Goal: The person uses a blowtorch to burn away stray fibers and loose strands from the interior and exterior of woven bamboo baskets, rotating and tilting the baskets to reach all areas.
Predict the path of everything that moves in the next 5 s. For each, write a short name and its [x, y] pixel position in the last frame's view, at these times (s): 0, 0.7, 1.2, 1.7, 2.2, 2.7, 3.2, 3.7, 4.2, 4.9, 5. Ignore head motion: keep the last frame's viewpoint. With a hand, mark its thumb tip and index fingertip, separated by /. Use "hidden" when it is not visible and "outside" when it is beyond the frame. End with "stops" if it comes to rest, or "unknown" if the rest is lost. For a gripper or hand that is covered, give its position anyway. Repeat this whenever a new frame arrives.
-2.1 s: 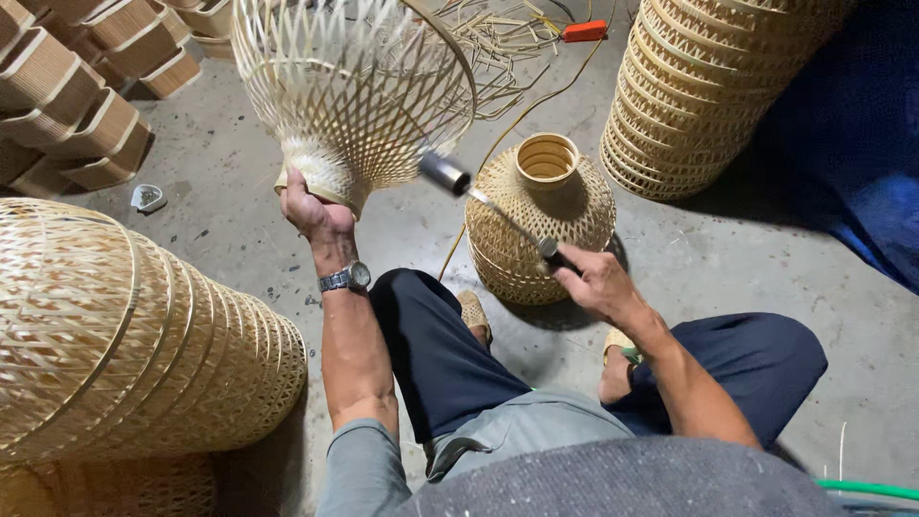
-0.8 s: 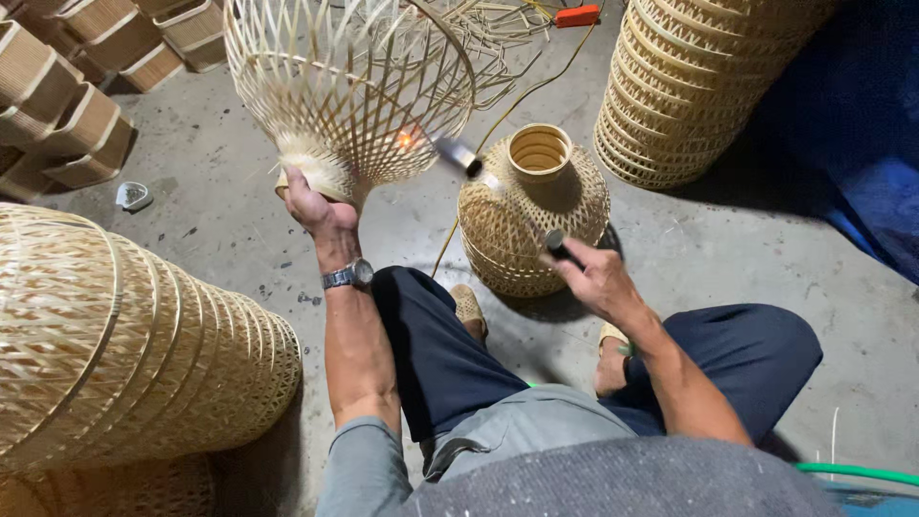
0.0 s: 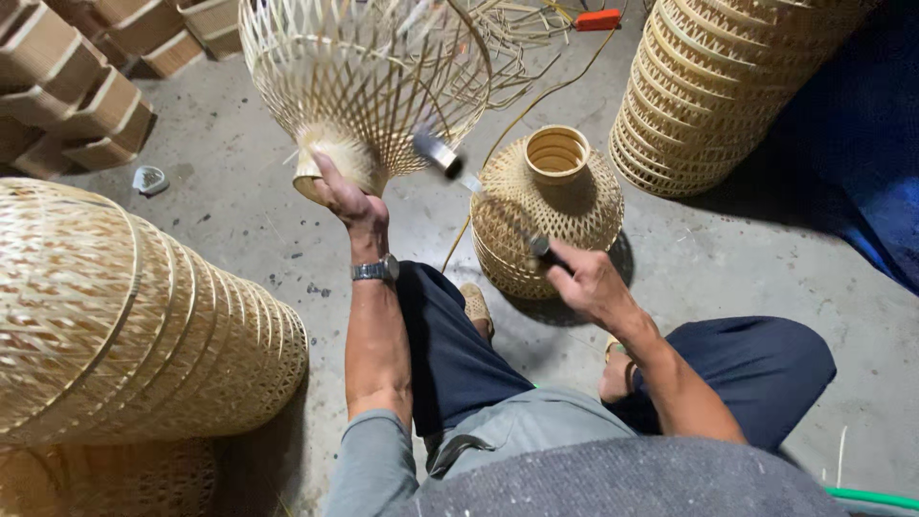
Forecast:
open-weave flared bamboo basket: [362, 83] [358, 90] [352, 79] [351, 68] [362, 71] [365, 63] [423, 124] [452, 134] [438, 128] [406, 112] [421, 112]
metal blowtorch with green hose: [494, 205] [503, 207] [491, 201] [492, 191] [566, 146] [580, 121] [684, 61] [698, 80] [661, 123] [642, 160] [633, 129]
left hand: [314, 158]/[317, 135] [295, 159]/[295, 142] [359, 165]/[356, 153] [379, 175]/[377, 159] [348, 178]/[345, 175] [340, 184]/[352, 166] [305, 160]/[294, 129] [361, 173]/[361, 150] [375, 194]/[391, 194] [364, 203]/[375, 192] [374, 202]/[385, 189]
right hand: [554, 267]/[545, 248] [563, 261]/[555, 247] [558, 262]/[545, 247] [574, 258]/[554, 238] [619, 221]/[611, 204] [650, 196]/[632, 192] [756, 163]/[739, 169] [758, 160]/[739, 158] [722, 187]/[709, 173] [700, 221]/[694, 215] [680, 191]/[680, 186]

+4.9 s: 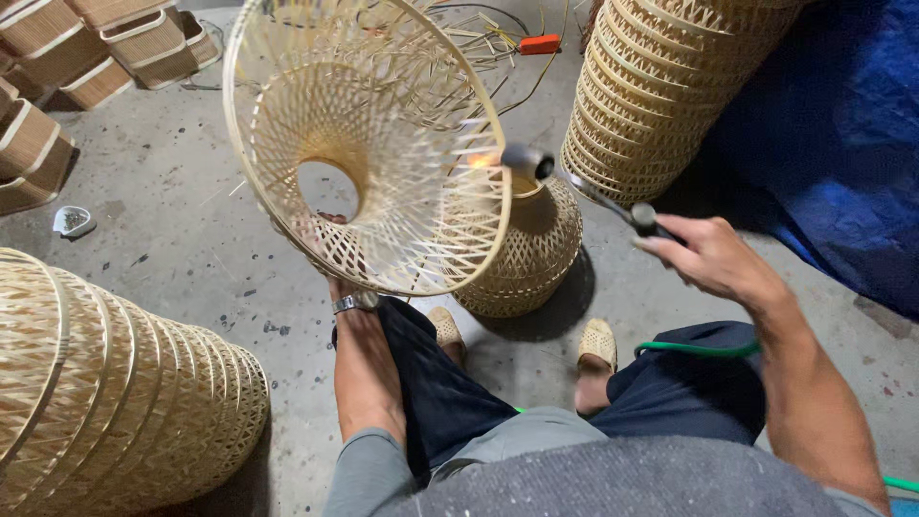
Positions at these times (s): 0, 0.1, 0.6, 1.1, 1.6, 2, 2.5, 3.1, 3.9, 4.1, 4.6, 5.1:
open-weave flared bamboo basket: [365, 151] [380, 150] [420, 180] [480, 206] [520, 202] [473, 135] [493, 113] [480, 104] [365, 92] [369, 88] [415, 98] [445, 105]
metal blowtorch with green hose: [592, 192] [580, 165] [558, 84] [629, 68] [651, 66] [544, 149] [438, 198] [462, 171] [557, 214] [579, 181] [602, 156] [608, 147]
left hand: [326, 242]/[337, 230] [337, 241]/[346, 227] [377, 230]/[389, 225] [336, 224]/[371, 199] [386, 229]/[376, 197] [343, 195]/[313, 159] [332, 185]/[308, 151] [326, 185]/[299, 151] [265, 187]/[214, 162] [270, 189]/[221, 165] [308, 208]/[263, 184] [351, 229]/[319, 206]
right hand: [648, 246]/[642, 240] [628, 220]/[627, 215] [578, 180]/[588, 170] [615, 143]/[634, 155] [649, 140]/[673, 146] [611, 224]/[607, 207] [510, 251]/[513, 249] [545, 234]/[524, 216] [593, 280]/[594, 264] [593, 261]/[602, 254] [607, 235]/[619, 227] [609, 230]/[622, 225]

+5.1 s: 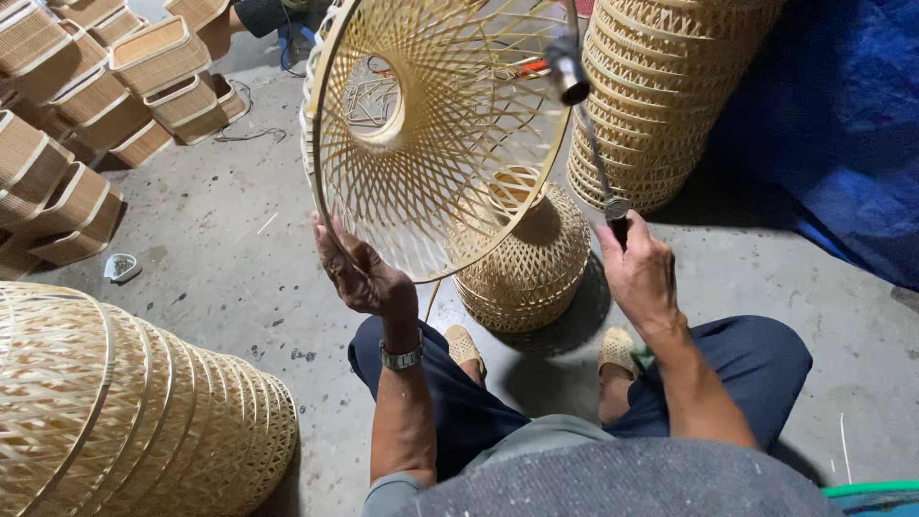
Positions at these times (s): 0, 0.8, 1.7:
open-weave flared bamboo basket: [431, 122] [456, 144] [462, 146]
metal blowtorch with green hose: [593, 149] [521, 140] [532, 196]
left hand: [352, 244]/[320, 224] [367, 241]/[333, 222] [369, 236]/[337, 215]
right hand: [601, 229]/[613, 223] [564, 199]/[573, 193] [568, 245]/[576, 230]

